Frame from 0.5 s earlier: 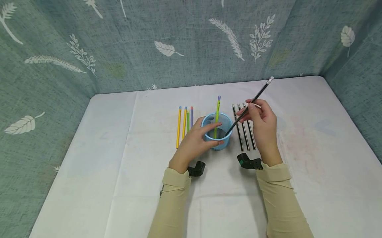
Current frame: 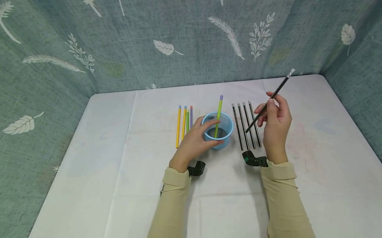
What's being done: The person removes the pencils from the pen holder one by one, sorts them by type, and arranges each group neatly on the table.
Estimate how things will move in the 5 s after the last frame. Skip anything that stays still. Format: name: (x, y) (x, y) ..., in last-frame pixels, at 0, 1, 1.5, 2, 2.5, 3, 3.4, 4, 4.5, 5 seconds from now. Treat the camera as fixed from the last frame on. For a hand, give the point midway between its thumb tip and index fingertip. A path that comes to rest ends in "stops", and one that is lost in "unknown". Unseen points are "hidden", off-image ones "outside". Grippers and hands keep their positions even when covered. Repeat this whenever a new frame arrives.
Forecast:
black pencil with silver end: (270, 101) (268, 113) (265, 116) (262, 119) (259, 121) stops
lime green pencil with purple eraser: (218, 117) (218, 117) (218, 117) (218, 117) (218, 117) (218, 117) (218, 117) (218, 117) (218, 117) (206, 115)
right hand: (259, 97) (262, 109) (257, 114) (256, 118) (256, 117) (250, 112) (242, 112) (224, 114) (215, 120) (215, 120)

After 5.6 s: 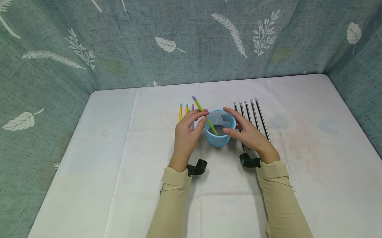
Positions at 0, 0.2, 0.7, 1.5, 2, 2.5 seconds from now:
lime green pencil with purple eraser: (205, 116) (201, 115) (196, 113) (175, 112) (172, 116) hidden
left hand: (200, 116) (195, 115) (186, 113) (169, 108) (167, 113) unknown

